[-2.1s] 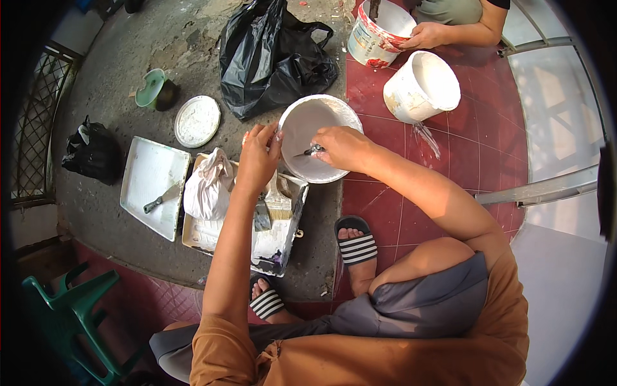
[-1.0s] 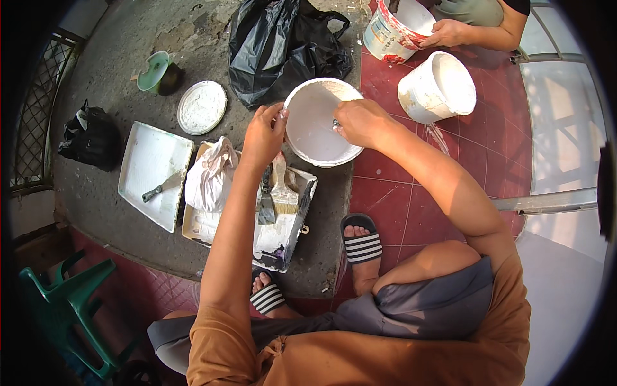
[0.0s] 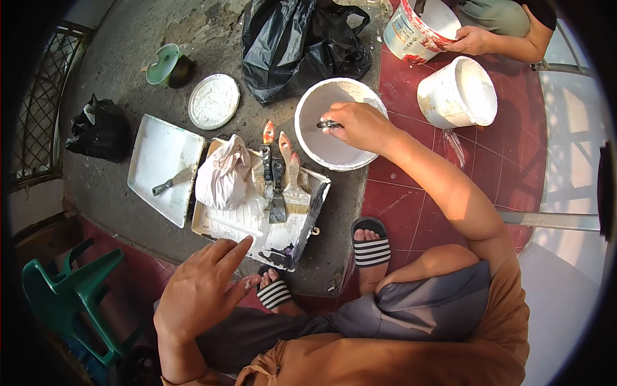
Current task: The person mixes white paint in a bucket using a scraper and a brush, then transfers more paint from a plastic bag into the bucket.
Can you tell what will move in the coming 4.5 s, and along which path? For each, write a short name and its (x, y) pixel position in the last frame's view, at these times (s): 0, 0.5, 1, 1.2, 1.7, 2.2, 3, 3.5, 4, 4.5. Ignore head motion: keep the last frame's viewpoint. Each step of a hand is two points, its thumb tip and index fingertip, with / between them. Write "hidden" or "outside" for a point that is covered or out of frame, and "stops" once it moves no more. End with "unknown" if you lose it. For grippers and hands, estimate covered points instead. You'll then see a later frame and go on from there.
black-handled metal scraper: (326, 124) (351, 112) (344, 128) (346, 107) (339, 138) (350, 116) (356, 99) (351, 108) (345, 113) (338, 125)
left hand: (252, 276)/(246, 238) (250, 296)/(241, 251) (246, 299)/(240, 255) unknown
right hand: (330, 132)/(329, 121) (350, 120)/(356, 111) (349, 131)/(349, 121) (351, 117)/(353, 107) (341, 141)/(345, 132) (349, 122)/(354, 112) (360, 98)/(372, 93) (353, 114)/(358, 105) (347, 119)/(352, 112) (341, 128)/(346, 121)

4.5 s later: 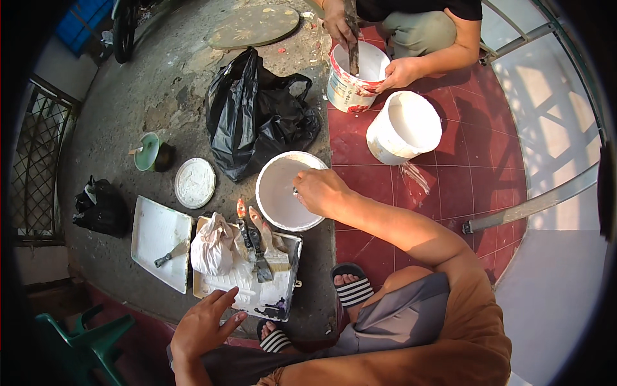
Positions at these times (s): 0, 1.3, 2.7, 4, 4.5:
left hand: (245, 318)/(236, 291) (233, 343)/(222, 311) (238, 337)/(227, 307) unknown

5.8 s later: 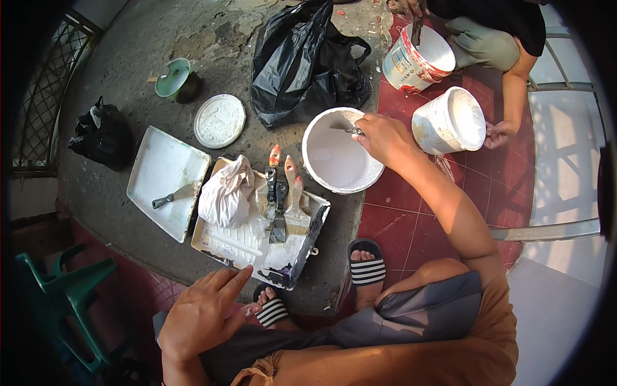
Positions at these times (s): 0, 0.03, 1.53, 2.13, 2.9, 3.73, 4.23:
black-handled metal scraper: (351, 130) (350, 131) (349, 143) (356, 136) (353, 135) (348, 137) (358, 136)
right hand: (356, 139)/(360, 130) (356, 140)/(359, 130) (351, 142)/(364, 140) (356, 140)/(363, 133) (356, 139)/(363, 131) (357, 149)/(356, 136) (365, 133)/(376, 132)

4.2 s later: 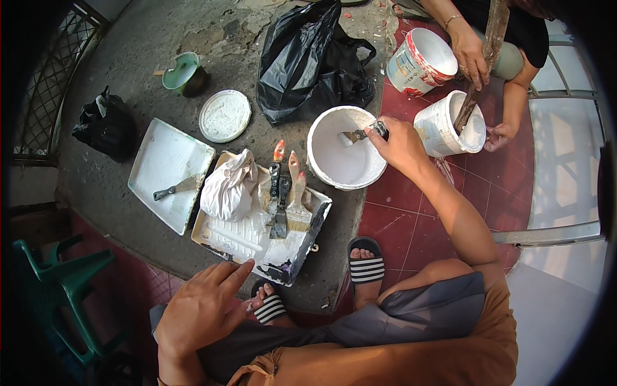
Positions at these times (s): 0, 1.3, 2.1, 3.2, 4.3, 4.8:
black-handled metal scraper: (362, 134) (369, 143) (319, 232) (317, 223) stops
white plastic bag of paint: (228, 187) (228, 187) (228, 187) (230, 191) (239, 198) (220, 212)
left hand: (248, 306)/(249, 264) (223, 279)/(212, 240) (204, 196)/(201, 189) (221, 187)/(216, 170) (240, 156)/(240, 152) (210, 180)/(210, 176)
right hand: (369, 132)/(380, 131) (398, 135)/(399, 137) (346, 221)/(343, 220) (337, 212)/(342, 208) (318, 208)/(317, 188) (218, 189)/(217, 168)

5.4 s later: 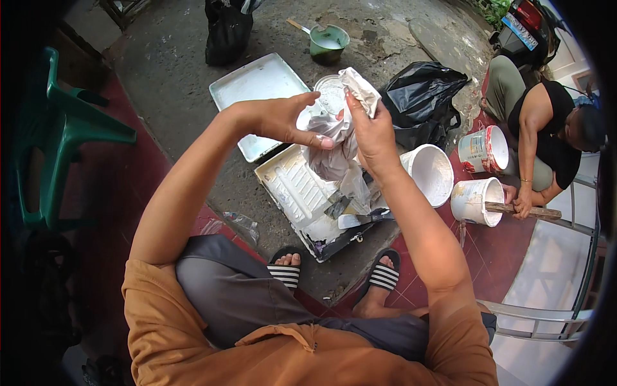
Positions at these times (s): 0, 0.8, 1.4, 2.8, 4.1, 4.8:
white plastic bag of paint: (331, 125) (454, 226) (447, 238) (434, 242) (434, 240) (424, 242)
left hand: (323, 147)/(310, 96) (475, 212)/(468, 205) (461, 219)/(459, 220) (452, 228)/(453, 235) (454, 216)/(456, 230) (448, 218)/(449, 228)
right hand: (349, 96)/(345, 93) (468, 154)/(460, 158) (448, 203)/(444, 200) (436, 213)/(433, 212) (440, 199)/(436, 203) (401, 164)/(403, 150)

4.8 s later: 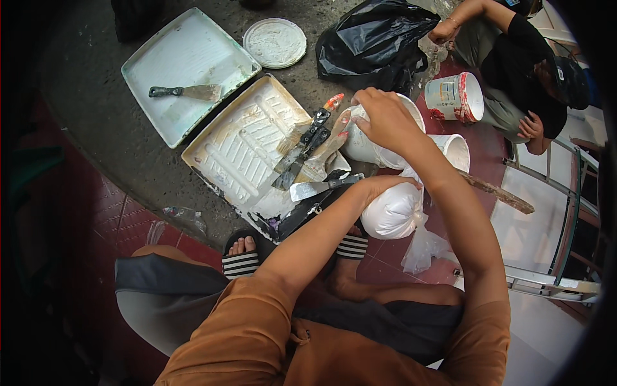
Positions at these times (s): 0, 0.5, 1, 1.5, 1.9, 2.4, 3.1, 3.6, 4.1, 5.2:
paintbrush with orange-tipped yellowish handle: (308, 124) (306, 125) (307, 125) (316, 86) (366, 72) (437, 80) (463, 76) (494, 91) stops
wide paintbrush with red-tipped pale handle: (319, 159) (319, 159) (319, 159) (319, 159) (319, 159) (319, 159) (319, 159) (319, 159) (320, 166) (327, 91)
left hand: (420, 181)/(421, 191) (416, 176)/(420, 190) (416, 175)/(419, 185) (420, 185)/(417, 194) (419, 184)/(414, 194) (417, 183)/(411, 193) (418, 183)/(412, 192) (419, 184)/(414, 193) (412, 171)/(408, 168) (417, 184)/(412, 191)
right hand: (359, 121)/(361, 103) (335, 128)/(332, 121) (330, 103)/(341, 97) (351, 74)/(349, 70) (412, 77)/(406, 75) (463, 107)/(459, 103) (480, 110)/(477, 107) (431, 101)/(429, 100) (344, 148)/(343, 139) (364, 86)/(364, 89)

